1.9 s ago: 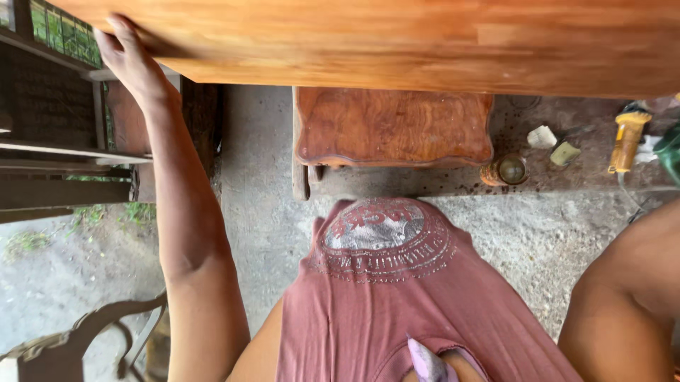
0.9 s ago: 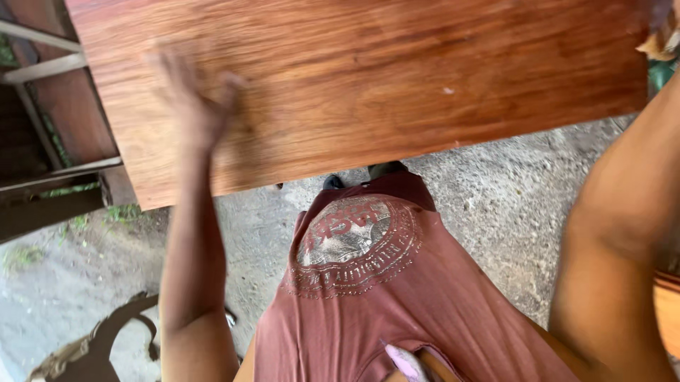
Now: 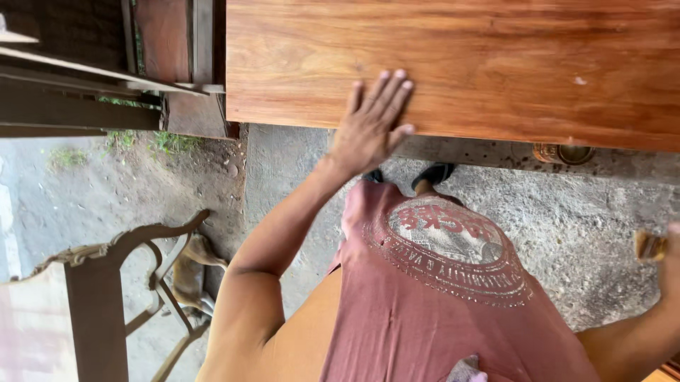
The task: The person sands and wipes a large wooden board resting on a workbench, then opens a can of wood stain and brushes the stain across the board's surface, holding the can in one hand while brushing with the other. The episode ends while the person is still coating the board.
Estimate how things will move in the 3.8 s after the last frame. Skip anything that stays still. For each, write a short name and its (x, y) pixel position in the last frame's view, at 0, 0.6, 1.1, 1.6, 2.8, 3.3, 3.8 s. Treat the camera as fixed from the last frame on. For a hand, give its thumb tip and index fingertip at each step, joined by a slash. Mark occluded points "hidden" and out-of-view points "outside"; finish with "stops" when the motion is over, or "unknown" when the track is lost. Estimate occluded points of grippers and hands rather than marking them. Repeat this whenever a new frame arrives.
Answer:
wooden-handled paintbrush: (652, 246) (655, 213) (629, 236) (649, 243) (635, 170) hidden hidden
left hand: (413, 127)/(406, 80) (360, 45)/(311, 13) (529, 104)/(528, 41) (514, 4)/outside unknown
right hand: (659, 230)/(666, 239) (651, 196)/(654, 196) (623, 226)/(629, 228) (645, 225)/(662, 219) (619, 156)/(632, 144) (595, 149)/(616, 133) (629, 121)/(679, 118)

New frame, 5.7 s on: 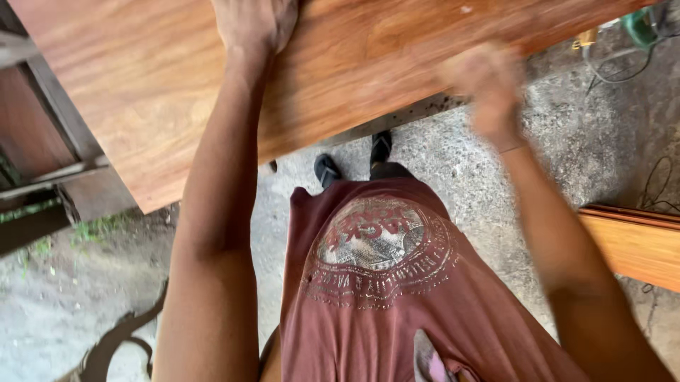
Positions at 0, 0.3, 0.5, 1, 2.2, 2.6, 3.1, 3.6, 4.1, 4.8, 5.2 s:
folded yellow-green and dark sandpaper: (462, 70) (399, 82) (336, 94) (329, 56) hidden (598, 2) (617, 4) (503, 16) outside outside outside

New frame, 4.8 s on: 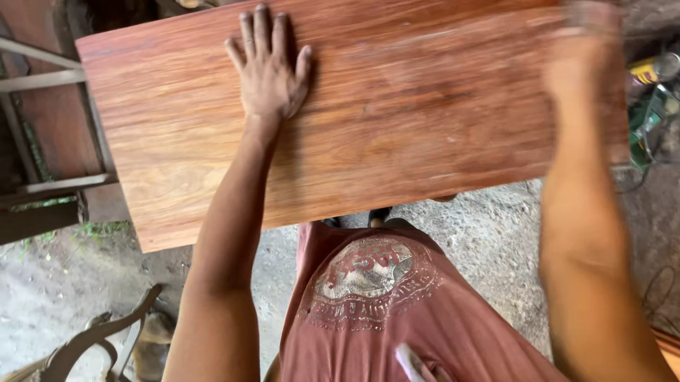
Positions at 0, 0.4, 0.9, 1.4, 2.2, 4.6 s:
folded yellow-green and dark sandpaper: (586, 16) (504, 4) outside outside outside (490, 102)
left hand: (309, 42)/(277, 5) (312, 43)/(279, 4) (308, 43)/(276, 5) (309, 51)/(276, 14) (314, 51)/(278, 11) (319, 53)/(284, 5)
right hand: (552, 11)/(553, 1) (484, 14)/(485, 3) outside outside outside (477, 123)/(501, 104)

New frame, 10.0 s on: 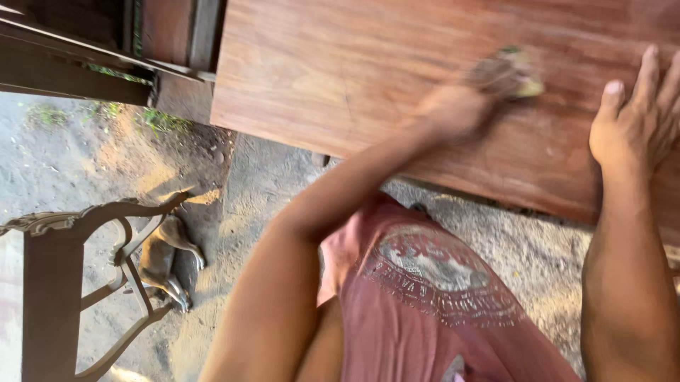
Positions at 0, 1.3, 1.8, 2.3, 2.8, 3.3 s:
folded yellow-green and dark sandpaper: (517, 72) hidden (617, 4) (396, 94) (507, 236) (607, 211)
right hand: (608, 90)/(652, 50) (616, 86)/(658, 53) (619, 85)/(662, 50) (588, 87)/(616, 75) (513, 260)/(528, 246) (624, 210)/(624, 216)

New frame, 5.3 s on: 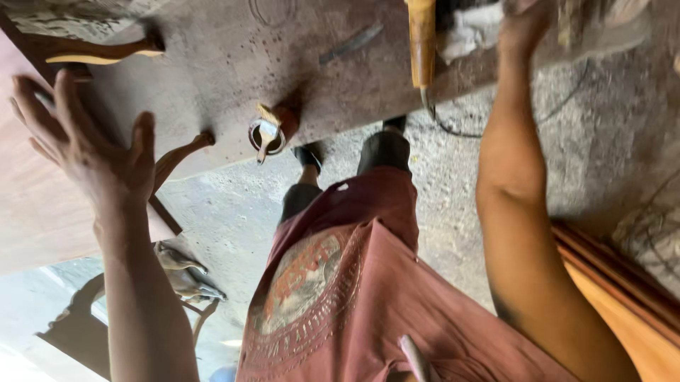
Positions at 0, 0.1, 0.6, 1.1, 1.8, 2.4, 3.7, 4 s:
white rag: (470, 32) (464, 32) (480, 36) outside outside outside hidden hidden
flat metal knife blade: (351, 44) (351, 44) (351, 44) (351, 44) (335, 55) hidden hidden hidden
left hand: (149, 130)/(68, 85) (136, 133)/(59, 89) (121, 152)/(60, 104) (135, 151)/(65, 100) (115, 164)/(69, 94) (102, 163)/(37, 88) (186, 179)/(136, 175) (222, 219)/(166, 224)

